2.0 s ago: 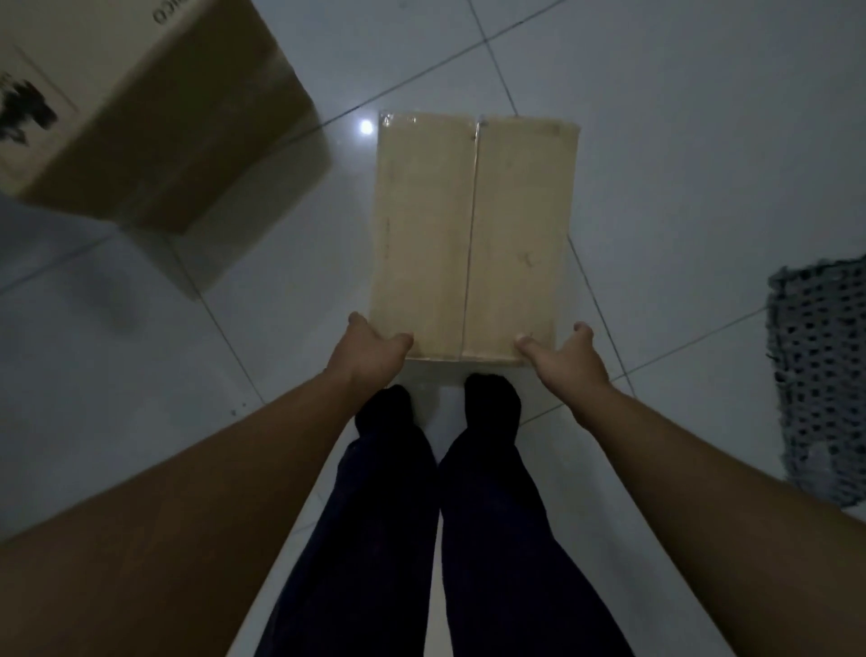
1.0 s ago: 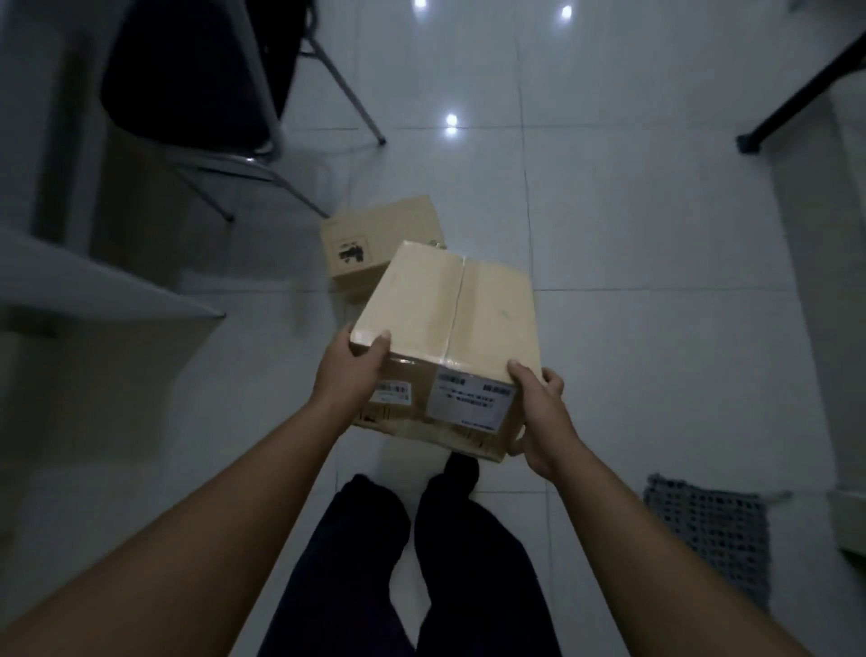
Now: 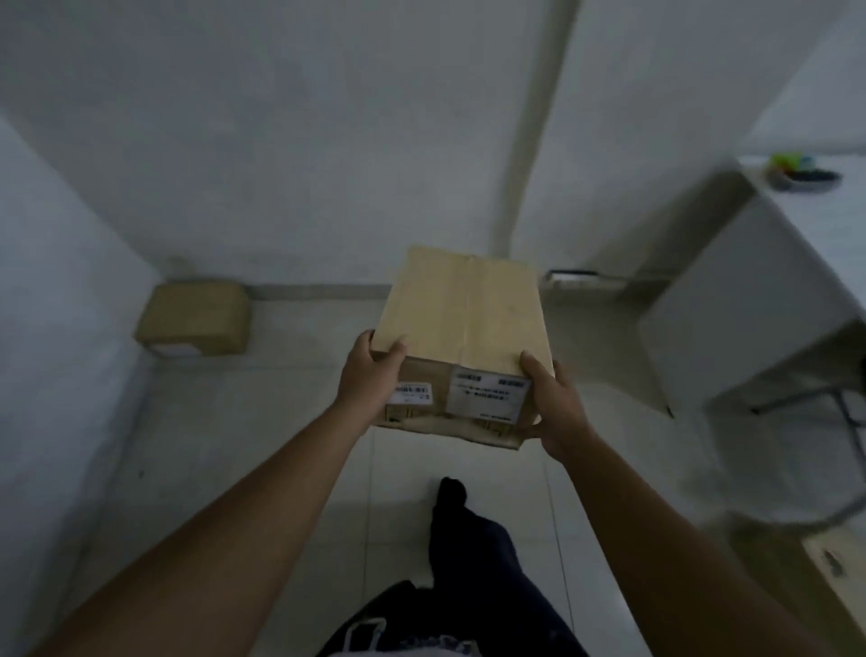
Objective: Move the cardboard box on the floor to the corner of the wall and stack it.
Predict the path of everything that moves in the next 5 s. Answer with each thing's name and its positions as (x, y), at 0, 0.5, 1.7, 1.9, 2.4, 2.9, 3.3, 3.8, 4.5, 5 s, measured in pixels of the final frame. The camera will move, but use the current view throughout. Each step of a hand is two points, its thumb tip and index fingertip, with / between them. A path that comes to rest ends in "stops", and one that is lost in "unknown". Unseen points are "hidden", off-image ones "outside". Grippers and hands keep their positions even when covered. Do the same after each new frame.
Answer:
cardboard box with white shipping labels: (463, 345) (275, 290) (182, 285) (179, 287) (173, 282) stops
left hand: (404, 333)/(395, 335) (197, 299)/(197, 314) (180, 292)/(179, 298) (182, 293)/(184, 298) (170, 284)/(170, 297) (151, 213)/(147, 216) (223, 149)/(227, 145) (522, 242)/(529, 229) outside outside
right hand: (526, 355)/(532, 358) (301, 249)/(317, 252) (199, 261)/(225, 261) (204, 265)/(227, 268) (213, 263)/(225, 268) (176, 208)/(187, 205) (250, 155)/(267, 156) (539, 266)/(569, 270) outside outside

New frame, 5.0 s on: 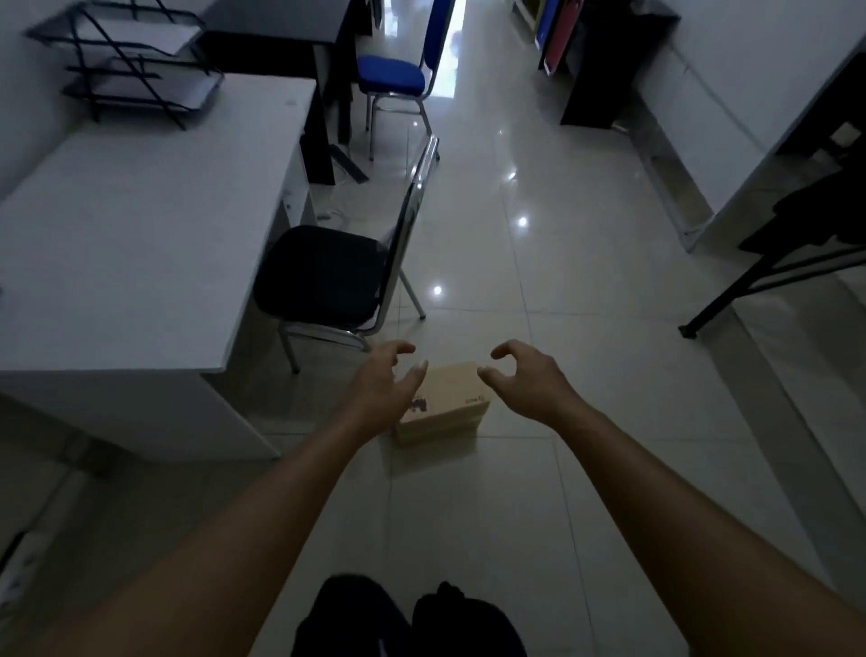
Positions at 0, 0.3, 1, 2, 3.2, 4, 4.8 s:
cardboard box with PICO logo: (445, 401) (445, 401) (434, 399) (438, 428) outside outside hidden
left hand: (425, 359)/(415, 344) (438, 332)/(431, 329) (435, 372)/(430, 372) (429, 389)/(418, 409) outside unknown
right hand: (479, 367)/(492, 351) (489, 328)/(498, 323) (477, 367)/(486, 368) (489, 356)/(494, 364) outside unknown

